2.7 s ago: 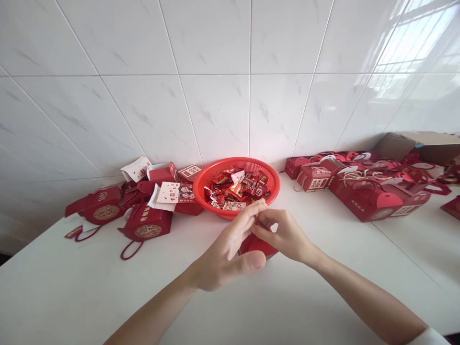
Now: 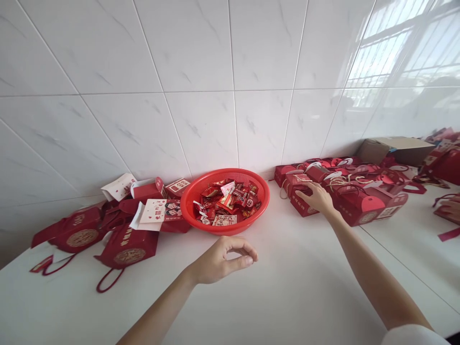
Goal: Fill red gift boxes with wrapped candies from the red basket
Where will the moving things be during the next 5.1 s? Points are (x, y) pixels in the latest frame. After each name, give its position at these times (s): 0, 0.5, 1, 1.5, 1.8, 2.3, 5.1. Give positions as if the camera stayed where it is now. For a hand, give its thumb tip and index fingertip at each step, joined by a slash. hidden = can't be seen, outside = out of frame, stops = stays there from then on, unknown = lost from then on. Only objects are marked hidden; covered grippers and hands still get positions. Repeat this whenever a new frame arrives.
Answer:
red gift box with cord handle: (129, 247) (129, 247) (129, 247) (129, 247) (129, 247) (129, 247) (210, 302)
left hand: (256, 261)/(258, 263) (255, 264)/(258, 265) (254, 265)/(259, 266) (254, 267)/(259, 267) (253, 265)/(257, 265) (252, 260)/(253, 262) (200, 253)/(178, 267)
right hand: (297, 190)/(300, 184) (291, 181)/(299, 172) (288, 186)/(291, 179) (281, 181)/(284, 172) (264, 182)/(261, 176) (270, 181)/(270, 175) (218, 275)/(207, 279)

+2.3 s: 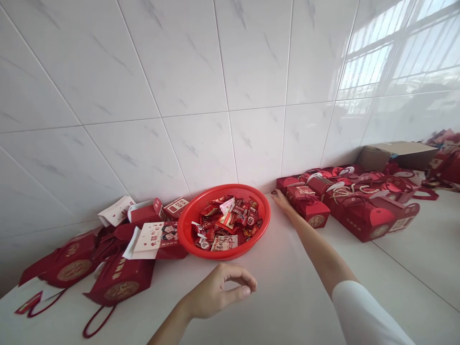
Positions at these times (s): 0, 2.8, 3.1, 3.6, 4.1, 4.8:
red gift box with cord handle: (122, 280) outside (220, 312) (232, 326) (231, 302) (234, 302)
left hand: (255, 294)/(257, 295) (195, 291)/(170, 310) (223, 265)/(226, 265) (207, 330)/(220, 275) unknown
right hand: (272, 195)/(271, 188) (214, 320)/(202, 325) (235, 325)/(237, 321) (255, 335)/(245, 285) (252, 305)/(257, 271) (258, 208)/(255, 207)

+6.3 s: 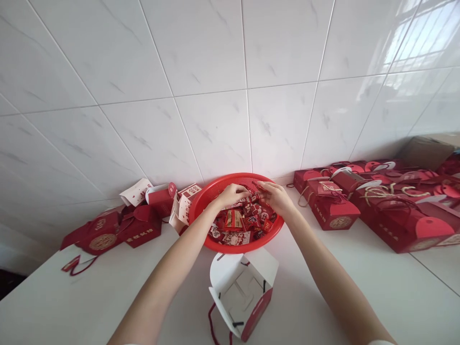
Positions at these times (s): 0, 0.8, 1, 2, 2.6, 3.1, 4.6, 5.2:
handful of wrapped candies: (259, 188) (267, 187) (266, 187) (269, 187) (270, 187) (270, 187) (267, 187) (265, 185)
left hand: (252, 194)/(250, 197) (252, 206)/(252, 203) (250, 191)/(251, 184) (246, 202)/(246, 201) (256, 212)/(265, 213) (238, 193)/(240, 187) (249, 186)/(246, 187) (255, 177)/(254, 183)
right hand: (259, 183)/(260, 185) (265, 184)/(269, 185) (266, 182)/(267, 184) (265, 181)/(268, 184) (267, 181)/(270, 183) (267, 181)/(269, 184) (263, 182)/(265, 185) (265, 180)/(268, 181)

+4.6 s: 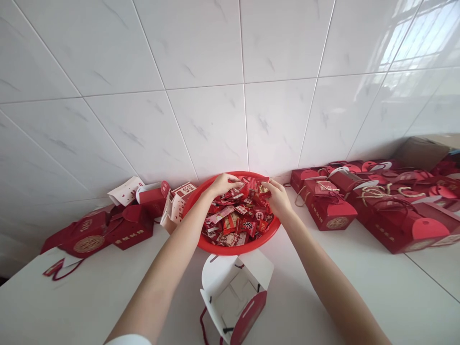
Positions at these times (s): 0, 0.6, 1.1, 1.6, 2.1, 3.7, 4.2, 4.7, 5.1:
red gift box with cord handle: (238, 299) (238, 299) (238, 299) (238, 299) (238, 299) (236, 309) (242, 302) (239, 308) (243, 314)
handful of wrapped candies: (264, 187) (263, 185) (262, 184) (265, 183) (263, 186) (245, 300) (245, 300) (245, 300) hidden
left hand: (245, 185)/(242, 187) (252, 176)/(250, 182) (249, 169)/(253, 175) (239, 218)/(250, 212) (257, 215)/(254, 214) (200, 323)/(213, 300) (206, 333)/(218, 293) (216, 321)/(227, 285) (233, 329)/(224, 312)
right hand: (260, 182)/(262, 184) (262, 179)/(264, 181) (259, 184)/(265, 182) (265, 181)/(272, 183) (264, 181)/(271, 183) (225, 285)/(217, 288) (261, 275)/(255, 258) outside/(240, 288) outside/(244, 325)

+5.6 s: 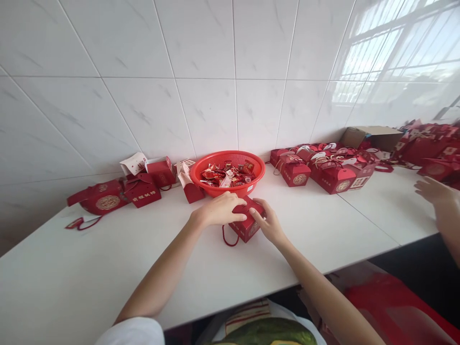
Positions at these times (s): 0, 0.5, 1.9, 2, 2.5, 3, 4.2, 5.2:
red gift box with cord handle: (246, 220) (254, 219) (260, 208) (260, 208) (296, 197) (309, 182) (305, 182) (302, 184)
left hand: (248, 217)/(245, 210) (247, 217)/(255, 207) (252, 187)/(259, 173) (259, 195)/(265, 175) (271, 198)/(273, 191) (250, 202)/(249, 205) (249, 203)/(250, 207) (257, 215)/(256, 220)
right hand: (250, 208)/(250, 202) (265, 198)/(258, 204) (258, 194)/(263, 201) (251, 200)/(259, 204) (300, 167)/(302, 178) (314, 167)/(314, 172) (303, 177)/(311, 173) (247, 203)/(245, 206)

